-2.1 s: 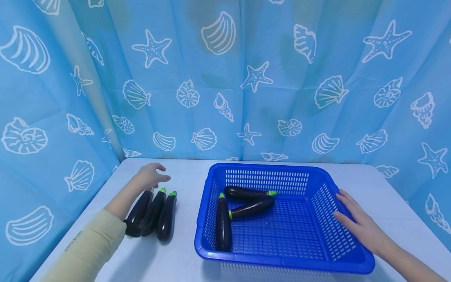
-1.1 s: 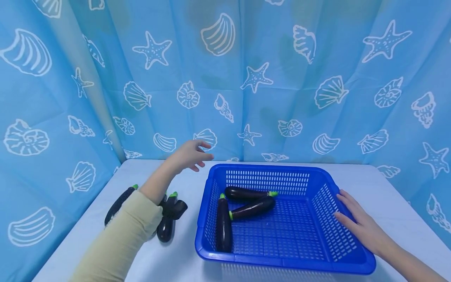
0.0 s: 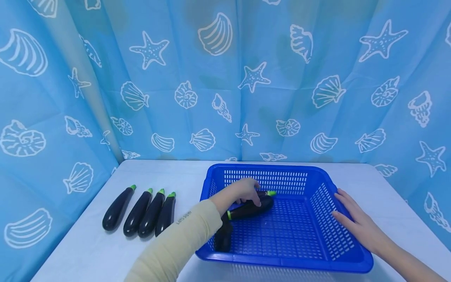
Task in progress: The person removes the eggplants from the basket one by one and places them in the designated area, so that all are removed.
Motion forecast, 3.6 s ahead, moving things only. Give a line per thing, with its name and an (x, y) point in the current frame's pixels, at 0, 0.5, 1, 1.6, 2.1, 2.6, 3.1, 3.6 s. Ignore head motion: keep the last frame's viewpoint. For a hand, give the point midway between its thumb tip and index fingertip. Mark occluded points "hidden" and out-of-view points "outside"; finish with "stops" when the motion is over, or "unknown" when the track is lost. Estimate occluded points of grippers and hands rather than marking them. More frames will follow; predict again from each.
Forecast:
dark purple eggplant: (252, 208) (252, 208) (253, 207) (260, 206) (255, 204) (241, 193) (192, 172) (152, 195)
left hand: (263, 194) (251, 207) (249, 208) (258, 199) (253, 192) (240, 174) (198, 155) (161, 167)

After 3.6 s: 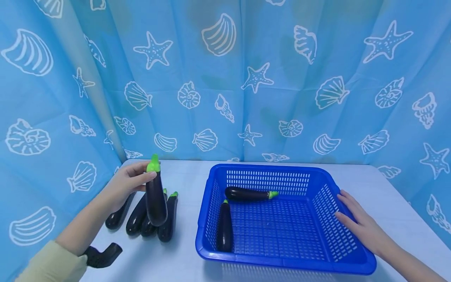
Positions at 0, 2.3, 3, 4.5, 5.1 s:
dark purple eggplant: (156, 194) (93, 257) stops
left hand: (164, 167) (117, 204) (192, 171) (261, 192) (256, 194)

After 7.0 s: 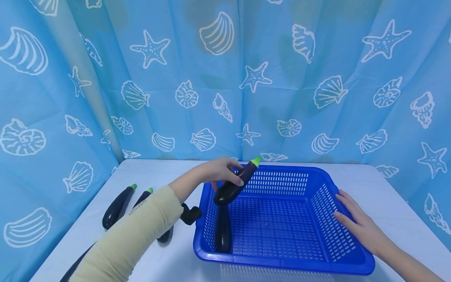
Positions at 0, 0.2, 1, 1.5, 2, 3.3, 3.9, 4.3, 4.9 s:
dark purple eggplant: (236, 183) (227, 186) (162, 208) (125, 244) (112, 261) (110, 263) (108, 265) stops
left hand: (246, 175) (238, 176) (178, 195) (144, 226) (128, 251) (119, 258) (126, 217) (180, 186) (225, 190)

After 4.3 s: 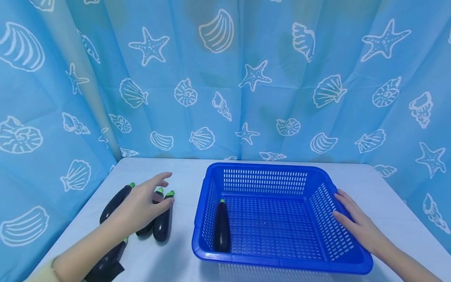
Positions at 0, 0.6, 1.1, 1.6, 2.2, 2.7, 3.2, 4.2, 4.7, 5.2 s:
dark purple eggplant: (221, 227) (221, 227) (221, 227) (221, 227) (221, 227) (235, 229) (233, 229) (245, 216) (230, 193) (189, 192)
left hand: (179, 185) (224, 189) (243, 189) (242, 183) (245, 198) (241, 200) (244, 209) (261, 202) (245, 178) (207, 174)

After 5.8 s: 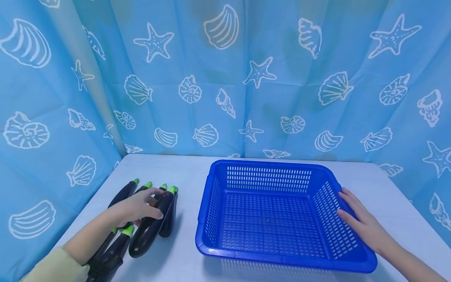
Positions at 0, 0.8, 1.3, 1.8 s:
dark purple eggplant: (151, 225) (133, 252) (131, 257) (129, 258)
left hand: (170, 202) (151, 233) (149, 241) (141, 249)

